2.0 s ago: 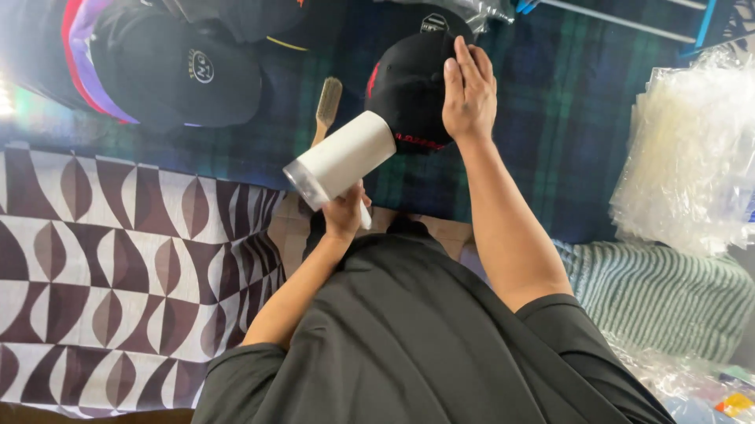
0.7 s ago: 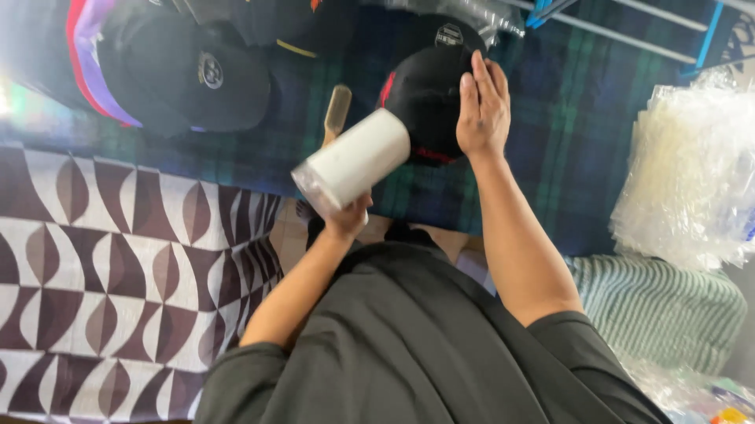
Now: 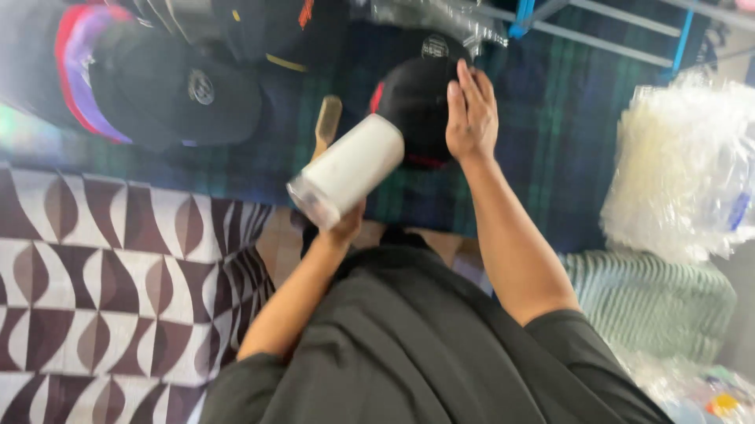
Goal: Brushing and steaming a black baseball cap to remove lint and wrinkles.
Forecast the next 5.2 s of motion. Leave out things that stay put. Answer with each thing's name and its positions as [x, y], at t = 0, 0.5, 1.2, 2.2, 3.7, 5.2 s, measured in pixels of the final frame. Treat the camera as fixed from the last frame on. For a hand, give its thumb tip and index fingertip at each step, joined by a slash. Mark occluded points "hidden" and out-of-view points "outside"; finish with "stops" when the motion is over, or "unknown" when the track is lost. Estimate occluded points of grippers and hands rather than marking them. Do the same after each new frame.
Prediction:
white handheld garment steamer: [347, 171] [347, 182] [347, 181] [321, 120] [367, 162] [370, 131]
left hand: [363, 201]/[364, 186] [348, 178]/[351, 165] [365, 184]/[354, 164] [332, 150]/[331, 154] [356, 199]/[345, 157] [400, 171]/[392, 182]
right hand: [457, 90]/[464, 68] [454, 87]/[460, 65] [457, 86]/[462, 64] [456, 87]/[461, 65] [461, 87]/[459, 66] [415, 209]/[418, 175]

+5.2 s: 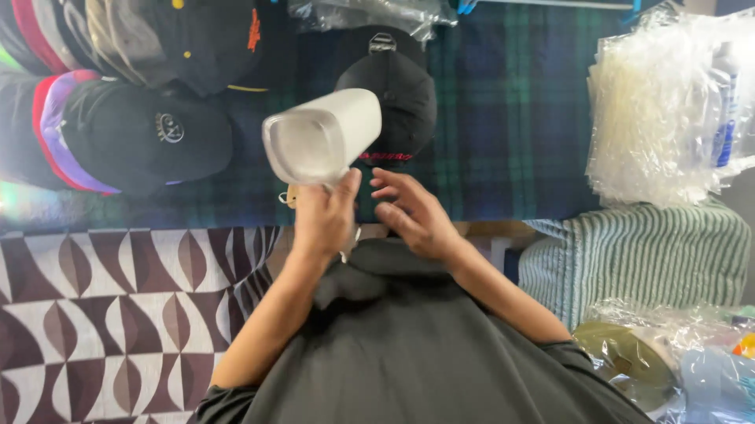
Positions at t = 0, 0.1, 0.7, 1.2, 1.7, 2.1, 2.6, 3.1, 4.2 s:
white handheld garment steamer: [323, 137] [364, 140] [429, 153] [413, 110] [392, 124] [434, 160] [489, 108] [476, 109] [475, 157]
left hand: [359, 169]/[357, 180] [390, 180]/[383, 173] [351, 81]/[347, 55] [349, 73]/[355, 58] [339, 70]/[347, 62] [354, 83]/[356, 60] [343, 82]/[347, 63] stops
right hand: [382, 202]/[380, 169] [386, 206]/[388, 162] [432, 189]/[456, 133] [425, 163]/[441, 127] [405, 171]/[420, 128] [445, 197]/[460, 173] [495, 127]/[482, 143] [482, 125]/[463, 146] [471, 176]/[460, 173]

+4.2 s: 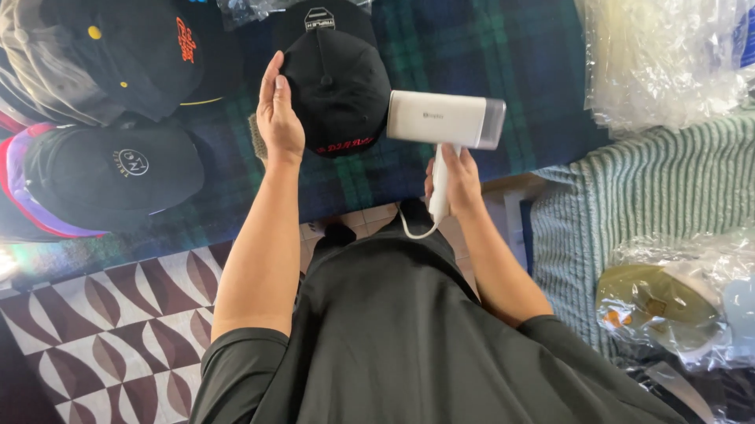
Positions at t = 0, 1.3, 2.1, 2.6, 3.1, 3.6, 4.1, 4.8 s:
white handheld garment steamer: [446, 122] [439, 110] [400, 65] [368, 110] [300, 127] [404, 146] [397, 185] [412, 175]
left hand: [278, 81]/[278, 59] [278, 80]/[280, 57] [281, 82]/[282, 58] [278, 84]/[282, 60] [288, 113]/[288, 97] [288, 117]/[285, 100] [299, 126]/[300, 122] [296, 130]/[299, 129]
right hand: [444, 145]/[436, 143] [442, 124]/[425, 146] [399, 114]/[414, 79] [378, 160]/[396, 124] [329, 163]/[335, 116] [436, 180]/[437, 155] [428, 204]/[417, 181] [431, 177]/[428, 170]

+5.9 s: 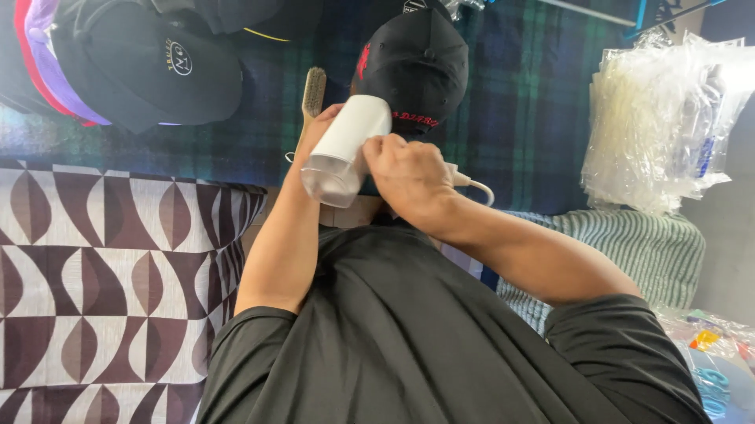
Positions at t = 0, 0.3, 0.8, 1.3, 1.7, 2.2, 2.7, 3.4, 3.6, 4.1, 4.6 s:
white handheld garment steamer: [348, 150] [346, 151] [336, 147] [400, 153] [434, 163] [460, 109] [519, 92] [497, 109] [488, 137] [485, 106] [504, 132]
left hand: [353, 114]/[357, 109] [326, 109]/[340, 108] [313, 116]/[326, 114] [339, 95]/[339, 81] [363, 75]/[357, 52] [371, 70]/[365, 43] [383, 61]/[376, 29] [376, 62]/[369, 36] stops
right hand: [390, 158]/[387, 148] [382, 154]/[377, 141] [375, 151]/[367, 140] [435, 182]/[434, 143] [457, 175]/[459, 163] [479, 141]/[496, 114] [504, 120]/[516, 132] [493, 126]/[486, 137] [483, 150]/[474, 155] [487, 114]/[472, 131] [497, 153]/[497, 150]

